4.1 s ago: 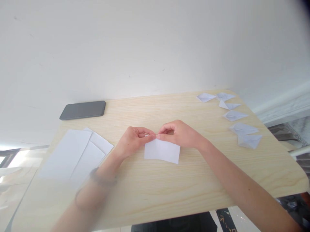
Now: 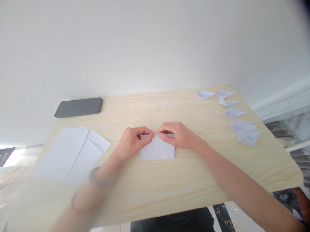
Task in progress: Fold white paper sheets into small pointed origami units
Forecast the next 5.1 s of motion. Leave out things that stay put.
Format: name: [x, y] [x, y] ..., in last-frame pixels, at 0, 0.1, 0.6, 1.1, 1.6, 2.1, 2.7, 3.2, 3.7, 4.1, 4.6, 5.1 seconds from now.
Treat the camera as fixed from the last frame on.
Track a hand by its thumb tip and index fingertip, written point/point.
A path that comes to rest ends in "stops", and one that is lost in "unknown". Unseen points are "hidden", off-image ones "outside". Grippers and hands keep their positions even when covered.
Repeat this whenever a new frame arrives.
folded white paper sheet: [157, 147] [158, 146] [168, 141] [158, 145] [158, 140] [156, 134] [153, 135] [154, 135] [154, 135] [154, 135] [156, 135] [157, 136]
left hand: [153, 136]/[154, 138] [152, 136]/[152, 139] [149, 133]/[148, 137] [153, 133]/[152, 138] [150, 131]/[149, 134] [147, 128]/[147, 127] [146, 130]/[150, 126] [148, 132]/[151, 124] [148, 133]/[155, 125] [151, 132]/[154, 127] [155, 132]/[154, 126] [154, 131]/[153, 127]
right hand: [162, 136]/[162, 139] [163, 135]/[163, 139] [171, 131]/[172, 134] [166, 135]/[166, 137] [175, 129]/[175, 131] [165, 125]/[166, 125] [164, 131]/[158, 128] [169, 133]/[158, 130] [169, 133]/[158, 132] [170, 134]/[159, 134] [165, 130]/[157, 129] [173, 134]/[169, 137]

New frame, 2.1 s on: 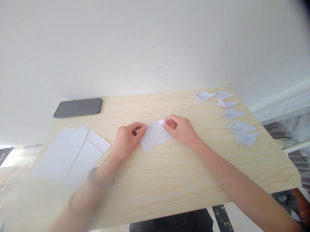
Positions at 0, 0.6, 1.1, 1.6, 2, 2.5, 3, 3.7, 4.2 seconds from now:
folded white paper sheet: [155, 135] [153, 136] [153, 136] [153, 136] [154, 136] [156, 136] [156, 137] [154, 144] [153, 146]
left hand: [146, 129]/[146, 128] [146, 130]/[149, 127] [148, 133]/[150, 125] [148, 134]/[154, 126] [150, 133]/[154, 128] [154, 132]/[153, 127] [153, 132]/[153, 127] [152, 131]/[154, 133] [151, 133]/[153, 136]
right hand: [165, 126]/[165, 126] [163, 132]/[157, 128] [168, 134]/[157, 131] [169, 134]/[157, 133] [170, 135]/[159, 135] [164, 131]/[157, 130] [172, 135]/[168, 138] [160, 133]/[160, 135] [168, 134]/[167, 139]

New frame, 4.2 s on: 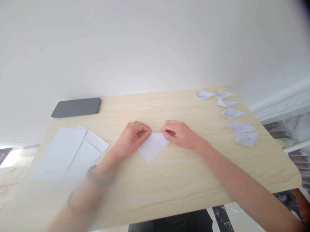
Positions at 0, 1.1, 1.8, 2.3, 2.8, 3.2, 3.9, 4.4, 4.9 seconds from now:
folded white paper sheet: [152, 146] [158, 147] [159, 144] [156, 130] [156, 123] stops
left hand: [150, 133]/[152, 136] [152, 134]/[153, 138] [148, 137]/[153, 138] [145, 131]/[149, 130] [149, 135]/[154, 130] [150, 136]/[156, 129] [151, 140]/[161, 132] stops
right hand: [167, 133]/[166, 139] [163, 132]/[167, 135] [167, 128]/[166, 132] [165, 136]/[158, 133] [165, 132]/[161, 131] [164, 127]/[163, 130] [163, 124]/[168, 126] [163, 123]/[168, 126] [168, 124]/[171, 126]

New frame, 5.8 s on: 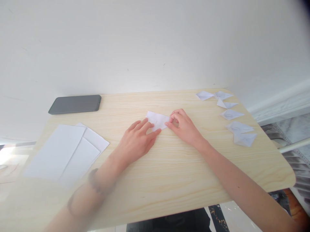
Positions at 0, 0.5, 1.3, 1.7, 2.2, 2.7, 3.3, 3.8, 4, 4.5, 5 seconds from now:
folded white paper sheet: [157, 121] [158, 121] [158, 121] [158, 122] [159, 121] [159, 121] [158, 121] [158, 122] [159, 123] [158, 125] [159, 128]
left hand: [154, 138]/[160, 132] [154, 138]/[160, 132] [153, 142]/[158, 135] [155, 141]/[158, 135] [152, 141]/[160, 133] [153, 141]/[159, 135] [153, 141]/[160, 134] [153, 141]/[161, 135] [152, 133]/[157, 125] [152, 131]/[151, 116] [152, 131]/[156, 120]
right hand: [168, 123]/[170, 124] [172, 126]/[170, 120] [167, 126]/[169, 120] [165, 129]/[167, 117] [162, 130]/[167, 117] [173, 124]/[169, 114] [164, 129]/[165, 116] [168, 123]/[166, 113] [162, 129]/[162, 116] [165, 126]/[161, 119] [165, 127]/[161, 122]

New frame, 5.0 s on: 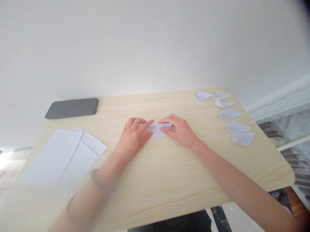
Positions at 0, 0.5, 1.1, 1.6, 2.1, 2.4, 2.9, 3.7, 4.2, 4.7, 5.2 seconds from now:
left hand: [150, 133]/[154, 122] [151, 133]/[153, 125] [148, 132]/[152, 129] [143, 137]/[152, 132] [148, 134]/[149, 126] [148, 135]/[150, 126] [150, 135]/[151, 124] [155, 135]/[149, 128] stops
right hand: [163, 129]/[159, 124] [159, 128]/[158, 127] [168, 133]/[158, 133] [166, 138]/[161, 136] [165, 134]/[165, 131] [164, 134]/[164, 130] [164, 134]/[165, 132] [159, 135]/[162, 129] [160, 137]/[162, 131] stops

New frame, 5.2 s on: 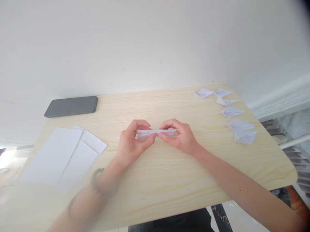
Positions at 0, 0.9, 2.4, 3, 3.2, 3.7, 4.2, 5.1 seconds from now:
folded white paper sheet: [156, 133] [161, 129] [162, 133] [162, 132] [157, 135] [155, 136] [153, 138] [155, 128]
left hand: [154, 135]/[148, 127] [149, 135]/[146, 127] [150, 137]/[149, 129] [148, 138]/[151, 127] [156, 137]/[153, 128] [153, 138]/[151, 128] [152, 137]/[149, 130] [144, 133]/[147, 131]
right hand: [160, 136]/[161, 130] [168, 131]/[166, 125] [168, 134]/[165, 128] [168, 133]/[167, 127] [163, 136]/[162, 130] [165, 136]/[159, 129] [170, 138]/[160, 120] [169, 128]/[163, 128]

